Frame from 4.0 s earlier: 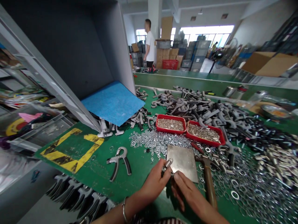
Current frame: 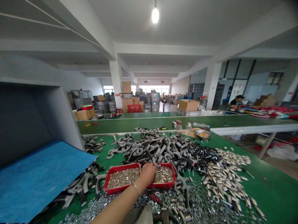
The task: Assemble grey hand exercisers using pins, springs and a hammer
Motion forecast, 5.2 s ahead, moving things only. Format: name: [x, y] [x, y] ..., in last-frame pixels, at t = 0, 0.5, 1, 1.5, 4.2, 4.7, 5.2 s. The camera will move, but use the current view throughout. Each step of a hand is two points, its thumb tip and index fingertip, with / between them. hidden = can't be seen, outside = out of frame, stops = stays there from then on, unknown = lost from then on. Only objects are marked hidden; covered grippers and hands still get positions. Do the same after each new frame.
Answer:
wooden-handled hammer: [165, 218] [165, 218] outside outside outside stops
hooked grey and black exerciser handle: hidden hidden hidden hidden [121, 160] outside outside
left hand: [153, 171]/[156, 172] [151, 172]/[154, 173] [135, 190]/[137, 188] [134, 220]/outside [114, 180]/[115, 167] outside outside

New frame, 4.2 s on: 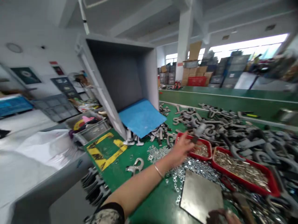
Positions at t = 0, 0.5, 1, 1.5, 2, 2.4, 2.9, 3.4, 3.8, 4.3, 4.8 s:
short grey and black exerciser handle: hidden hidden outside outside outside [199, 192] [199, 192] [199, 192] [199, 192] [201, 199] [203, 203]
hooked grey and black exerciser handle: [199, 132] outside [194, 218] outside outside [202, 198] [202, 198] [202, 198] [202, 198] [200, 197] [201, 200]
shiny metal spring: hidden hidden [214, 222] outside outside [211, 198] stops
left hand: [198, 147]/[194, 136] [200, 222]/outside [204, 216]/outside outside outside [224, 184]/[213, 175] [227, 161]/[224, 162] [198, 169]/[202, 172] [164, 212]/[169, 215] [196, 191]/[198, 193] [203, 190]/[201, 192]

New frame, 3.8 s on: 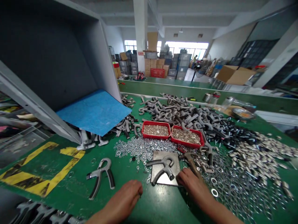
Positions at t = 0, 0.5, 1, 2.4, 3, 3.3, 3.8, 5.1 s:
wooden-handled hammer: [193, 168] hidden hidden [183, 171] [199, 181] [208, 187] stops
short grey and black exerciser handle: [162, 164] [165, 168] [166, 170] [166, 174] [160, 181] [159, 180] [159, 177] [159, 175]
hooked grey and black exerciser handle: [166, 167] [164, 167] [166, 169] [169, 169] [169, 174] [169, 171] stops
red-handled awl: [181, 150] [181, 150] [181, 150] [181, 150] [181, 149] [188, 148] [178, 153] [180, 153]
shiny metal spring: [171, 164] [171, 164] [171, 165] hidden [161, 163] [162, 161] stops
left hand: [136, 195]/[141, 194] [159, 164]/[161, 165] [165, 161]/[164, 163] [164, 173]/[162, 152] [161, 172]/[161, 161] [163, 175]/[162, 163] [163, 176]/[161, 164] [151, 132]/[153, 132]
right hand: [182, 179]/[180, 182] [178, 159]/[178, 164] [175, 159]/[176, 164] [179, 173]/[180, 177] [184, 153]/[185, 155] [183, 150]/[183, 150] [174, 153]/[175, 156] [164, 129]/[165, 130]

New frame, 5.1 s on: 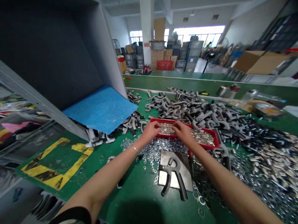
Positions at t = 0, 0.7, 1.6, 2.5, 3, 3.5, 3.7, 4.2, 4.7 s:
wooden-handled hammer: [224, 195] [224, 195] [224, 195] [219, 188] [196, 180] [190, 177] [215, 176] [211, 166] [220, 172]
left hand: [159, 131]/[160, 131] [172, 169]/[170, 170] [162, 132]/[161, 133] [160, 126]/[160, 125] [161, 149]/[162, 148] [161, 159]/[163, 160] [165, 155]/[167, 156] [170, 155]/[171, 157] [172, 159]/[171, 161]
right hand: [173, 128]/[174, 129] [198, 189]/[195, 192] [176, 170]/[173, 172] [224, 201]/[229, 200] [202, 193]/[198, 185] [196, 186]/[192, 180] [212, 181]/[209, 177] [210, 170]/[209, 165] [224, 184]/[228, 183]

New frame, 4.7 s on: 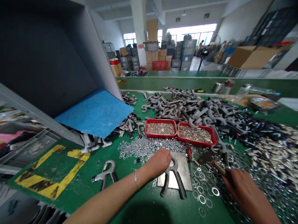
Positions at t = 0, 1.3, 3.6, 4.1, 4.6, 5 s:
wooden-handled hammer: [219, 168] [184, 168] outside stops
short grey and black exerciser handle: [166, 179] [167, 178] [109, 183] stops
hooked grey and black exerciser handle: [177, 174] [179, 177] [118, 171] stops
short grey and black exerciser handle: hidden hidden [138, 179] [139, 190] [140, 206] [156, 214]
shiny metal spring: hidden hidden hidden hidden [184, 194] outside
left hand: [169, 158]/[170, 161] [163, 168]/[163, 167] [144, 185]/[143, 181] [156, 188]/[157, 186] [158, 218]/[158, 198] outside/[170, 211]
right hand: [223, 180]/[227, 179] [189, 174]/[186, 174] unknown

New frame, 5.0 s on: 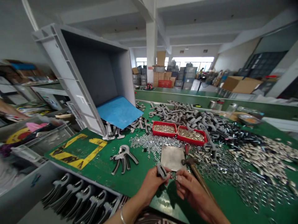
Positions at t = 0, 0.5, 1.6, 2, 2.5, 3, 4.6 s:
wooden-handled hammer: [198, 175] [198, 175] [198, 175] [197, 168] [197, 159] stops
short grey and black exerciser handle: [162, 172] [163, 176] [171, 174] [166, 172] [174, 165] [175, 164] [173, 157]
shiny metal spring: [174, 176] [174, 178] [178, 164] [166, 160] [169, 158] [171, 156] [166, 146]
left hand: [172, 175]/[171, 173] [174, 178]/[172, 178] [175, 179]/[174, 168] [169, 163]/[169, 170] [174, 158]/[177, 161] [175, 156]/[177, 159] [170, 146]/[174, 148]
right hand: [179, 176]/[179, 179] [178, 174]/[177, 178] [175, 163]/[174, 166] [197, 187]/[196, 188] [184, 164]/[179, 164] [179, 167]/[178, 165] [180, 154]/[181, 150]

